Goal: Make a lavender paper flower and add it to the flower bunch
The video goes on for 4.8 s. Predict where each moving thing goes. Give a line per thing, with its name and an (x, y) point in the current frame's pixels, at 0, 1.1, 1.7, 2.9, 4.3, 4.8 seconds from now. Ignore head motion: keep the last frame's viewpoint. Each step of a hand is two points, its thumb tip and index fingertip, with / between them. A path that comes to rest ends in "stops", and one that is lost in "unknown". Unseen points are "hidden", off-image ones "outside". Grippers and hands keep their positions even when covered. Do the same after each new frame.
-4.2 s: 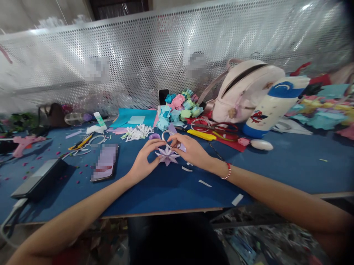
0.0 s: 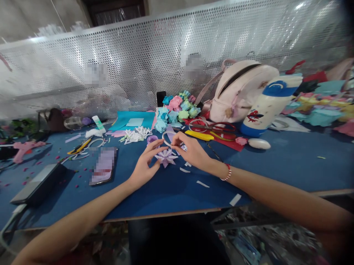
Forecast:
thin white tape roll: (169, 139) (167, 141) (172, 135) (165, 138) (180, 134) (180, 134)
left hand: (161, 159)/(170, 148) (161, 161)/(170, 146) (152, 148)/(159, 138) (165, 151)/(170, 153) (153, 158)/(169, 152) (153, 158)/(169, 151)
right hand: (173, 146)/(174, 145) (170, 147)/(173, 146) (174, 141)/(177, 139) (177, 134)/(177, 128) (168, 154)/(171, 156) (168, 154)/(170, 156)

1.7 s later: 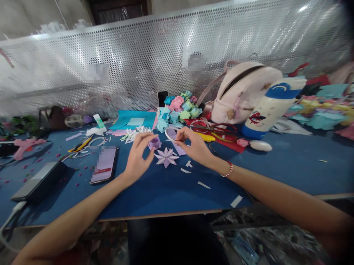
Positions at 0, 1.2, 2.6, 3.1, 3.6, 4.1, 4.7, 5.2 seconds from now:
lavender star-shaped paper flower: (166, 157) (166, 157) (165, 159) (165, 159) (167, 157) (167, 158) (166, 160) (157, 149)
thin white tape roll: (173, 135) (167, 138) (182, 134) stops
left hand: (154, 148)/(160, 137) (166, 151)/(172, 153) (154, 157)/(170, 152) (153, 158)/(170, 151) (153, 154)/(161, 146) (161, 156)/(161, 144) (168, 162)/(164, 147) (158, 149)/(153, 147)
right hand: (175, 141)/(178, 139) (179, 134)/(179, 128) (169, 154)/(172, 157) (169, 154)/(171, 156) (171, 150)/(167, 135) (169, 155)/(166, 133) (172, 151)/(164, 146) (173, 143)/(166, 146)

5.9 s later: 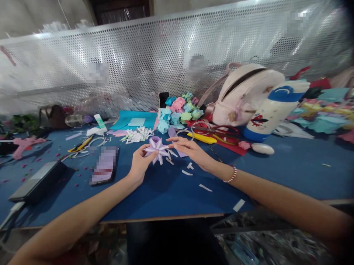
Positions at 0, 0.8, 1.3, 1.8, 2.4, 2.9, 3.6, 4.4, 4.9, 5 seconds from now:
lavender star-shaped paper flower: (158, 150) (160, 156) (163, 157) (164, 157) (167, 162) (167, 163) stops
left hand: (160, 151)/(155, 147) (163, 154)/(160, 144) (167, 156)/(162, 146) (165, 155)/(161, 146) (171, 160)/(165, 146) (171, 161)/(165, 146) (171, 162)/(165, 146) (172, 162)/(166, 147) stops
right hand: (173, 145)/(166, 148) (173, 147)/(170, 150) (171, 151)/(174, 155) (174, 148)/(174, 148) (172, 156)/(171, 158) (174, 157)/(170, 162) (174, 158)/(170, 162) (172, 161)/(171, 161) stops

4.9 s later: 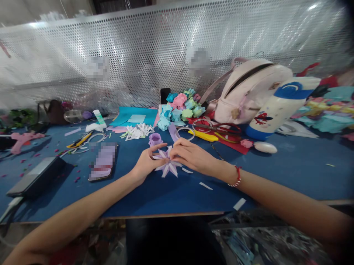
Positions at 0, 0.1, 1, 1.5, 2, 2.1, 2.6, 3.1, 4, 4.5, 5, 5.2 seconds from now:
lavender star-shaped paper flower: (168, 162) (168, 163) (167, 161) (168, 164) (169, 166) (169, 166) (169, 164) (169, 164) (169, 166) (170, 169) (169, 165) (166, 159)
left hand: (172, 160)/(167, 144) (172, 160)/(168, 145) (169, 159)/(165, 143) (172, 164)/(169, 141) (173, 167)/(170, 140) (173, 166)/(170, 140) (173, 164)/(167, 138) (172, 164)/(167, 138) (171, 166)/(166, 138) (172, 169)/(169, 139) (171, 164)/(166, 137) (168, 158)/(163, 138)
right hand: (172, 159)/(171, 160) (173, 160)/(171, 162) (173, 152)/(173, 151) (173, 155)/(169, 157) (175, 158)/(169, 159) (175, 158)/(169, 160) (173, 158)/(172, 158) (174, 158)/(172, 159) (174, 160)/(172, 160) (175, 162)/(171, 166) (177, 153)/(176, 159) (184, 135)/(184, 143)

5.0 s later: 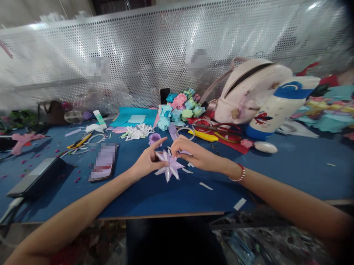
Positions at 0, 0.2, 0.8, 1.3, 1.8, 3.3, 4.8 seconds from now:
lavender star-shaped paper flower: (169, 166) (166, 160) (169, 167) (166, 156) (166, 158) (167, 161) (169, 164)
left hand: (171, 164)/(166, 138) (168, 158)/(163, 138) (172, 162)/(170, 141) (168, 155)/(161, 140) (168, 157)/(161, 141) (169, 157)/(165, 142) (171, 161)/(167, 142)
right hand: (176, 154)/(176, 159) (184, 136)/(184, 143) (170, 158)/(169, 150) (171, 154)/(174, 150) (171, 155)/(169, 155) (170, 158)/(169, 159) (171, 157)/(170, 155)

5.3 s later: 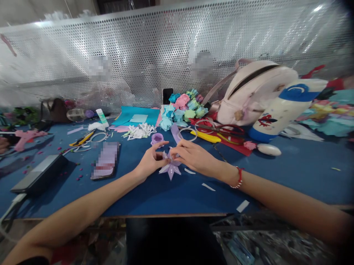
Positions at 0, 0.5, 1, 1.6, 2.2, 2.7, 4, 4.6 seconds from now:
left hand: (175, 160)/(170, 143) (174, 159)/(168, 142) (172, 157)/(167, 141) (172, 160)/(171, 147) (172, 160)/(169, 147) (171, 162)/(170, 148) (171, 157)/(163, 146) (172, 157)/(164, 145)
right hand: (174, 157)/(171, 157) (175, 158)/(170, 159) (175, 157)/(172, 158) (181, 139)/(180, 143) (173, 155)/(175, 153) (173, 160)/(172, 162) (172, 157)/(169, 158) (172, 156)/(171, 158)

